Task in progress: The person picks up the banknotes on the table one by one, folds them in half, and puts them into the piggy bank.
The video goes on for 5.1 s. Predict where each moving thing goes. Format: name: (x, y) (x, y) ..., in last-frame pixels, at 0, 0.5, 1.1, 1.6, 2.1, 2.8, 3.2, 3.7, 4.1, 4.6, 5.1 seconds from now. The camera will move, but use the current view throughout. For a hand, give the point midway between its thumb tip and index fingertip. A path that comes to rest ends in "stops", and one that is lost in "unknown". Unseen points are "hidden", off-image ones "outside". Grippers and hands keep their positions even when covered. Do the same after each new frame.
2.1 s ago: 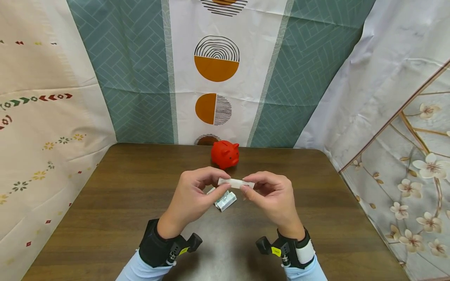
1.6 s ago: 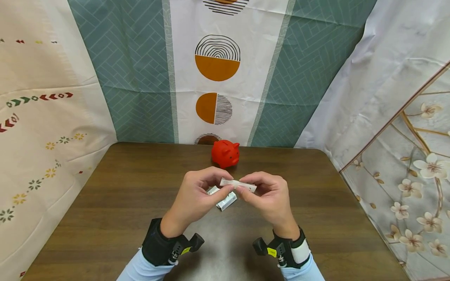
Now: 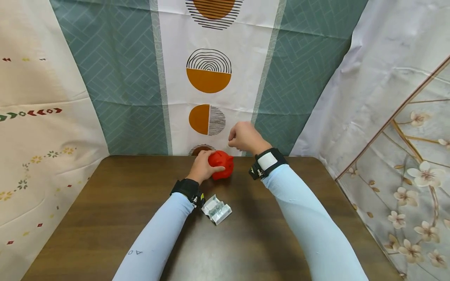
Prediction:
green 50 banknote: (217, 210) (217, 210) (217, 210) (217, 210) (217, 210) (217, 210) (217, 210) (217, 212) (217, 203) (217, 193) (221, 180)
left hand: (217, 159) (215, 159) (215, 160) (215, 160) (216, 159) (202, 180) (219, 208) (217, 209) (214, 200) (206, 191) (196, 179)
right hand: (229, 143) (222, 145) (219, 150) (217, 151) (217, 156) (221, 186) (219, 205) (218, 209) (217, 200) (225, 193) (244, 179)

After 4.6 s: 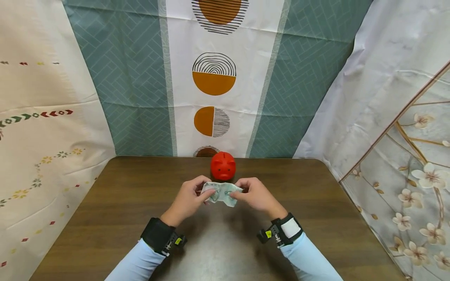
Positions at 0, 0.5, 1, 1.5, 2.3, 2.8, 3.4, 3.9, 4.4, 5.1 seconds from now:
green 50 banknote: (222, 193) (227, 179) (231, 182) (230, 181) (231, 179) (231, 178) (232, 181) (231, 178) (223, 195) (229, 189)
left hand: (211, 190) (202, 178) (203, 182) (200, 182) (198, 176) (198, 179) (198, 181) (194, 175) (202, 181) (208, 182)
right hand: (229, 193) (249, 178) (257, 179) (257, 180) (259, 177) (259, 180) (262, 181) (258, 184) (247, 188) unknown

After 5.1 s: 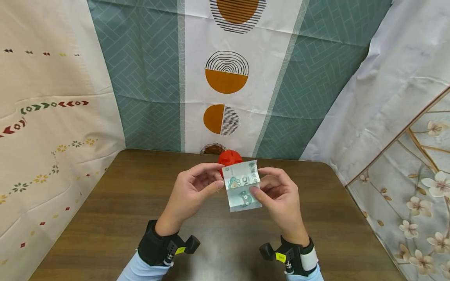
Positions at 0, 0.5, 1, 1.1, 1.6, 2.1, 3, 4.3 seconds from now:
green 50 banknote: (242, 186) (239, 181) (237, 181) (237, 180) (238, 182) (238, 188) (236, 197) (236, 203)
left hand: (221, 178) (225, 182) (223, 182) (222, 181) (223, 182) (221, 183) (224, 190) (233, 194)

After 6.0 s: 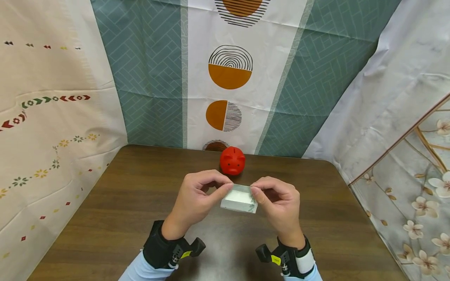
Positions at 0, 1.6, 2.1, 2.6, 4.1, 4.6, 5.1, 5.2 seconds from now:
green 50 banknote: (240, 198) (241, 204) (242, 206) (242, 206) (241, 204) (242, 207) (237, 194) (240, 184)

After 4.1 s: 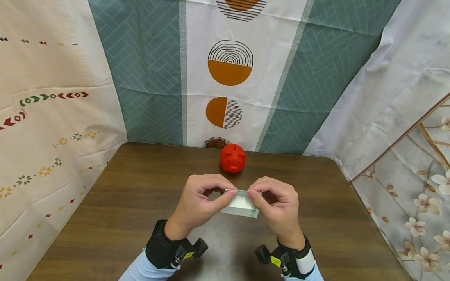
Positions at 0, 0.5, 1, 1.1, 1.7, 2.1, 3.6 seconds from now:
green 50 banknote: (241, 203) (242, 206) (237, 193) (239, 183) (238, 184) (242, 195) (242, 197)
left hand: (234, 193) (236, 196) (236, 186) (237, 183) (229, 174) unknown
right hand: (247, 194) (244, 196) (241, 187) (238, 185) (247, 181) (247, 186) (249, 186)

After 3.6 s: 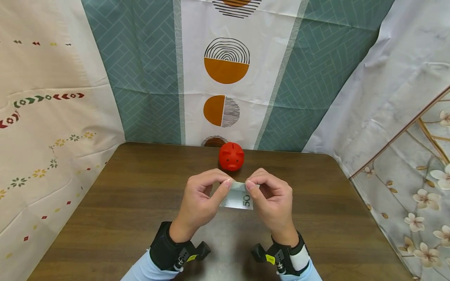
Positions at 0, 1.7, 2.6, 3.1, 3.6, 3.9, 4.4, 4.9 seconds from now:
green 50 banknote: (238, 196) (240, 198) (240, 195) (240, 194) (239, 188) (239, 180) (233, 185) (239, 199)
left hand: (229, 184) (236, 190) (231, 187) (226, 184) (225, 181) (238, 184) (237, 180) (235, 191)
right hand: (245, 184) (239, 189) (246, 186) (252, 182) (253, 178) (244, 176) (243, 187) (239, 191)

